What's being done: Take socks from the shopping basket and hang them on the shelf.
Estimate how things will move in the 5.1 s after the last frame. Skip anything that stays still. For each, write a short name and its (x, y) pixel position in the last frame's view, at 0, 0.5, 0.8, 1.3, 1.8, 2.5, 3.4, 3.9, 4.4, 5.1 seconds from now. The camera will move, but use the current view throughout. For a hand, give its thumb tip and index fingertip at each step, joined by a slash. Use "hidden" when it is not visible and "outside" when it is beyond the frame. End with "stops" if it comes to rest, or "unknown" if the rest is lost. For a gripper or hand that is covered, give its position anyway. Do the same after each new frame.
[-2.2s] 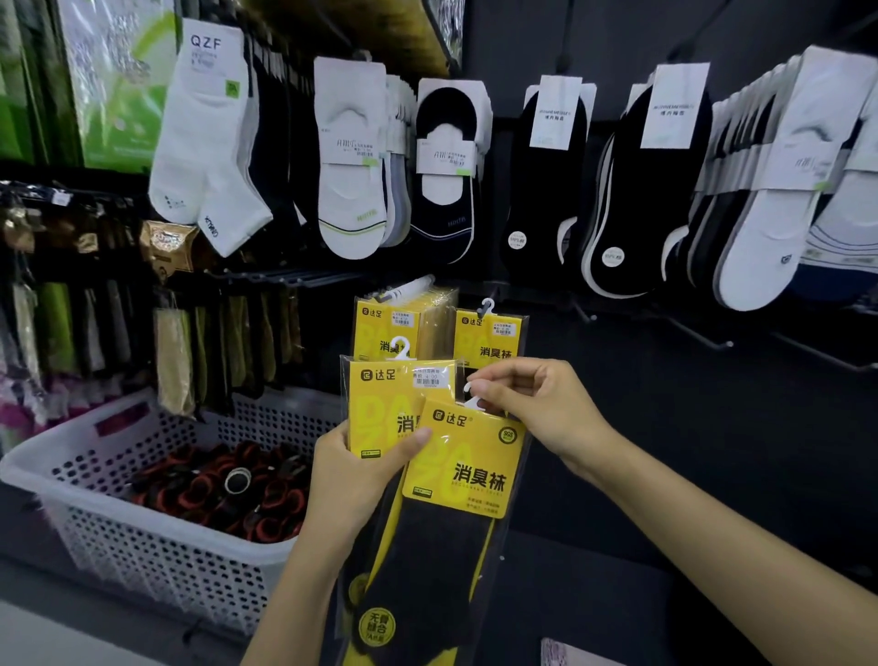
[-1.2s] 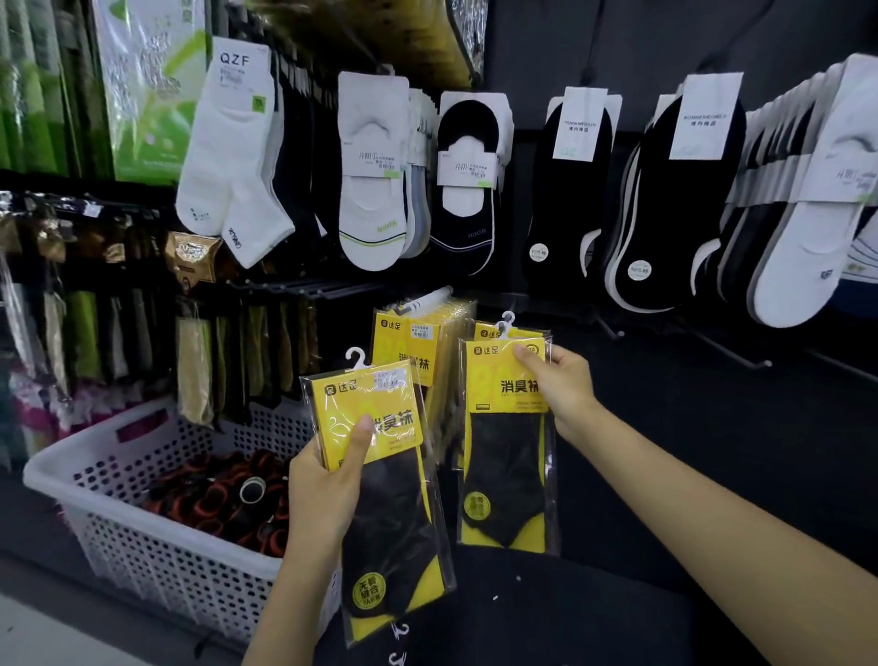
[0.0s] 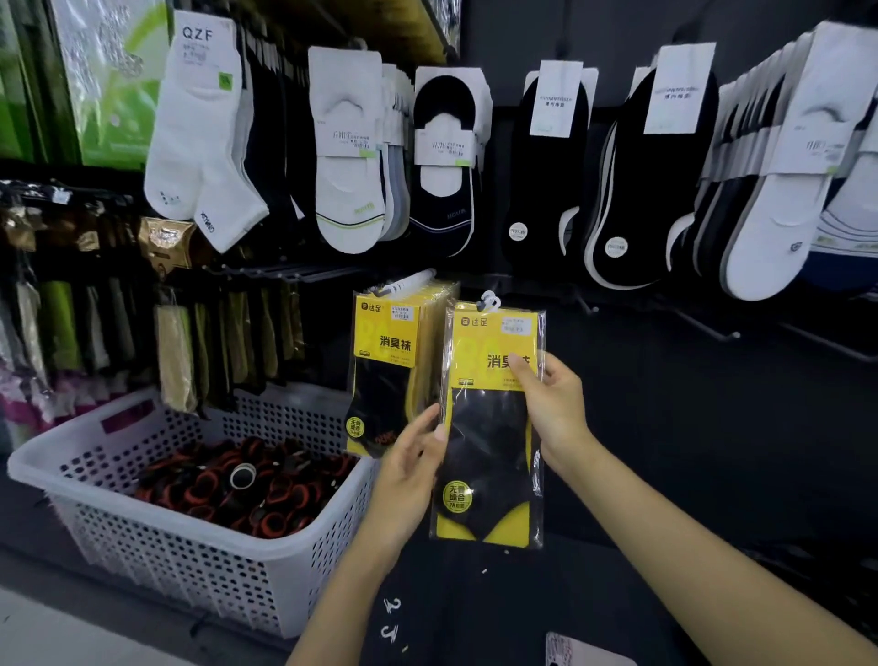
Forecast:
black sock pack with yellow card: (490, 426) (479, 409) (451, 396) (451, 396) (451, 396) (451, 396) (451, 396) hidden hidden hidden
black sock pack with blue logo: hidden hidden hidden hidden hidden hidden (516, 447) (478, 399) (485, 304) (485, 304)
gray sock pack with black logo: hidden hidden hidden hidden hidden hidden hidden hidden (433, 448) (496, 429)
black sock pack with red logo: hidden hidden hidden hidden hidden hidden (384, 463) (367, 446) (386, 458) (377, 459)
left hand: (448, 434)/(450, 401) (444, 463)/(437, 435) (453, 553)/(444, 520) outside outside outside (375, 416)/(373, 403) (347, 391)/(343, 381) (369, 401)/(366, 388) (364, 399)/(360, 380)
right hand: (511, 355)/(505, 352) (508, 380)/(506, 399) (562, 513)/(552, 521) outside outside outside (532, 400)/(519, 393) (496, 365)/(488, 363) (494, 376)/(489, 378) (524, 371)/(512, 373)

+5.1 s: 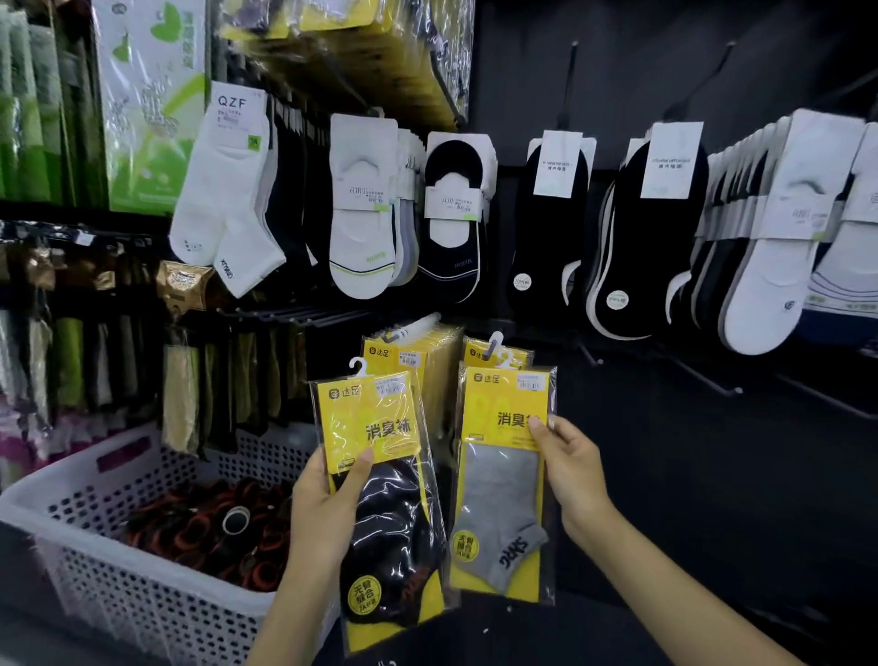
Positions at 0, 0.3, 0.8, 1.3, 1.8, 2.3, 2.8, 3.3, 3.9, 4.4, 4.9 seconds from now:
gray sock pack with black logo: (503, 481) (486, 458) (486, 413) (503, 413) hidden hidden hidden hidden hidden hidden hidden
black sock pack with red logo: (381, 508) (373, 505) (378, 510) (439, 529) (490, 480) (499, 525) stops
left hand: (373, 448)/(369, 428) (360, 446)/(356, 428) (365, 449)/(363, 433) (439, 475)/(434, 460) (452, 474)/(449, 444) (450, 535)/(447, 513) outside outside outside outside outside
right hand: (530, 421)/(519, 422) (510, 402)/(501, 407) (526, 403)/(533, 406) (462, 456)/(453, 450) (509, 410)/(500, 406) (544, 491)/(541, 487) outside outside outside outside outside

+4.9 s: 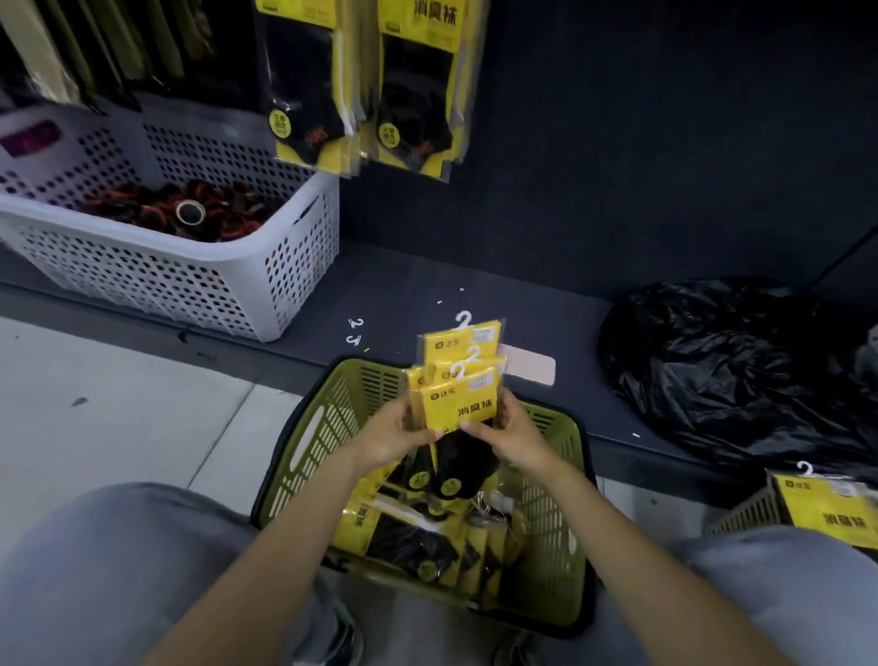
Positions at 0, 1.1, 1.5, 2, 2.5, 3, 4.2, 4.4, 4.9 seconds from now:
black sock pack with yellow card: (462, 433) (424, 172) (416, 84) (429, 58) outside outside hidden hidden hidden
black sock pack with yellow card: hidden (311, 140) (207, 61) (209, 47) (293, 95) (419, 117) outside stops
plain gray sock pack: hidden hidden hidden hidden hidden (205, 18) (277, 79) (296, 89) (412, 64)
black sock pack with red logo: hidden hidden hidden hidden hidden outside (229, 20) (244, 13) (257, 120)
left hand: (443, 432)/(443, 401) (317, 54)/(344, 78) outside/(178, 53) outside/(184, 30) outside/(278, 1) outside/(205, 45) outside/(294, 5) outside/(304, 7) outside/(203, 30)
right hand: (458, 423)/(474, 390) (465, 109)/(464, 105) outside (471, 43)/(476, 62) (331, 1)/(356, 30) (456, 33)/(450, 34) (342, 8)/(349, 20) (365, 27)/(365, 30) outside

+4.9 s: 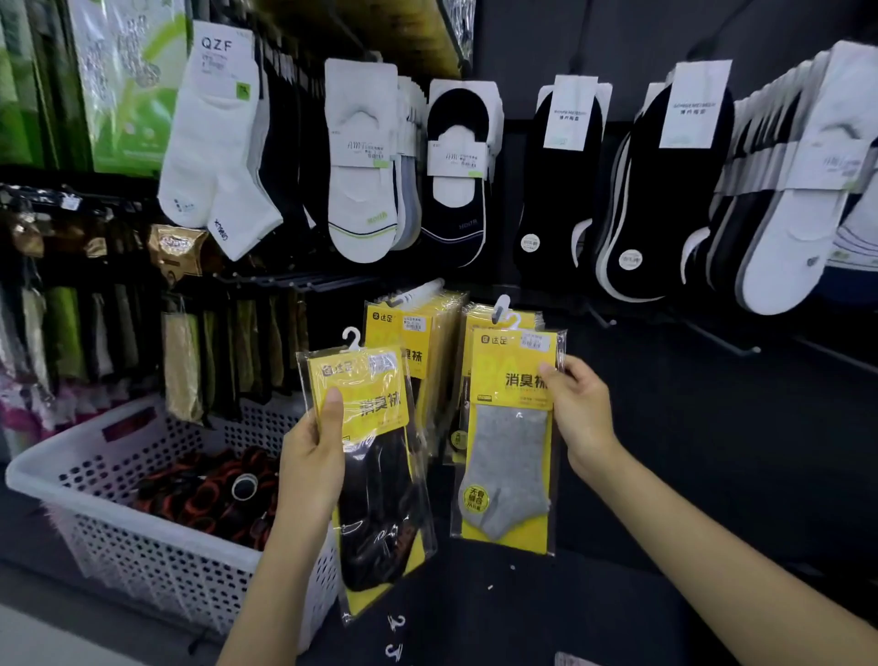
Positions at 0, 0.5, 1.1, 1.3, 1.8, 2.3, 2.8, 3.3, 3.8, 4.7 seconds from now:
plain gray sock pack: (508, 437) (482, 400) (504, 380) (504, 380) (504, 380) hidden hidden hidden hidden hidden
black sock pack with red logo: (370, 478) (372, 478) (422, 499) (454, 498) (499, 445) (492, 398) stops
left hand: (335, 390)/(343, 417) (336, 392)/(338, 437) (396, 401)/(422, 410) (418, 408)/(446, 414) (449, 422)/(463, 408) (463, 414)/(450, 398) outside outside outside (529, 650)/(512, 640)
right hand: (540, 362)/(533, 359) (517, 360)/(523, 366) (458, 407)/(447, 409) (478, 409)/(467, 404) (519, 364)/(511, 372) (537, 399)/(536, 398) outside outside outside (592, 634)/(586, 600)

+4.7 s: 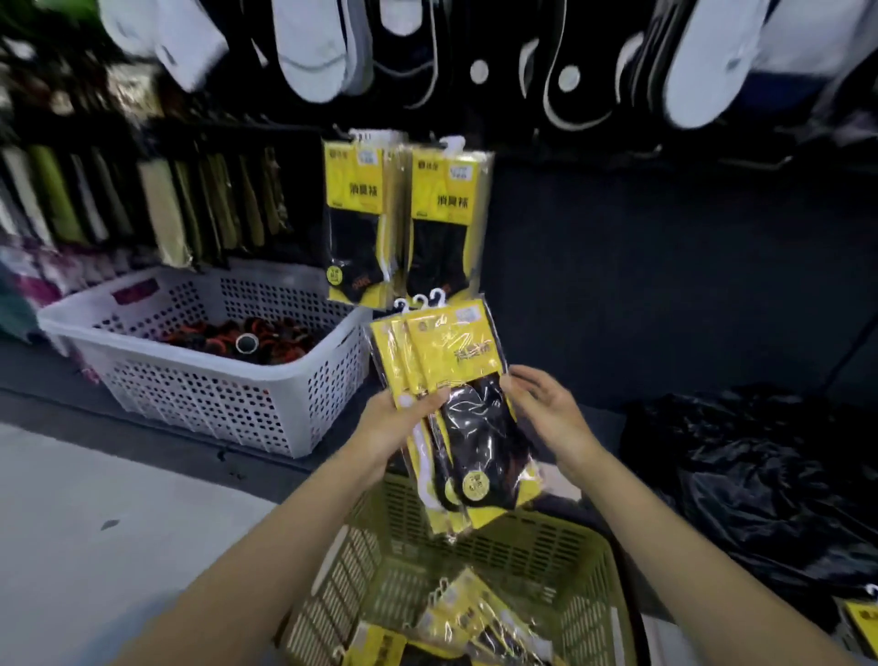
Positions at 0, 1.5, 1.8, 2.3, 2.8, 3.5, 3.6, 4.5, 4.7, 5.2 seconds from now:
black sock pack with red logo: (473, 405) (441, 230) (443, 149) hidden hidden hidden hidden hidden hidden hidden
black sock pack with red logo: (428, 426) (356, 248) (394, 266) (435, 251) (438, 237) (441, 139) (441, 139) hidden hidden hidden
white sock pack with green logo: (410, 437) (324, 283) (355, 272) (333, 237) (334, 249) (411, 276) (429, 277) (438, 251) stops
left hand: (448, 386)/(438, 386) (343, 212)/(327, 241) (382, 216)/(379, 226) (305, 166)/(278, 206) (308, 183)/(281, 225) (392, 203)/(407, 222) (394, 201)/(402, 206) (412, 242)/(393, 234) (415, 328)/(401, 315) (406, 589)/(391, 581)
right hand: (500, 381)/(503, 369) (463, 216)/(462, 226) (421, 201)/(419, 198) (462, 185)/(450, 184) (461, 204)/(467, 216) (432, 190)/(425, 191) (448, 192)/(443, 194) (471, 244)/(473, 248) (485, 343)/(485, 342) (515, 639)/(525, 645)

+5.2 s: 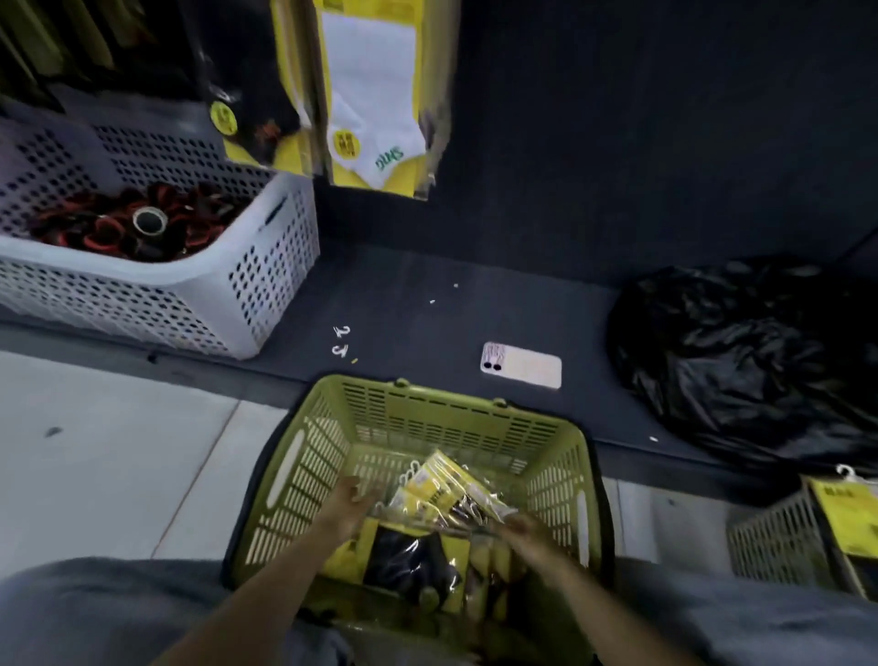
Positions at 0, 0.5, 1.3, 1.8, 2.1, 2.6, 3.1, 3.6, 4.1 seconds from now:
black sock pack with yellow card: (405, 560) (399, 563) (417, 387) (379, 216) (376, 160) (380, 60) (377, 18) (393, 5) outside
black sock pack with yellow logo: hidden hidden hidden (319, 281) (280, 223) (132, 58) (158, 5) (183, 3) (289, 74)
left hand: (375, 492)/(361, 481) (373, 555)/(356, 536) (390, 370)/(417, 380) (378, 207)/(344, 183) (330, 94)/(324, 88) outside/(13, 9) outside outside outside
right hand: (487, 527)/(496, 526) (442, 549)/(461, 535) (501, 381)/(501, 388) (454, 139)/(447, 113) (398, 9)/(408, 31) outside outside outside outside

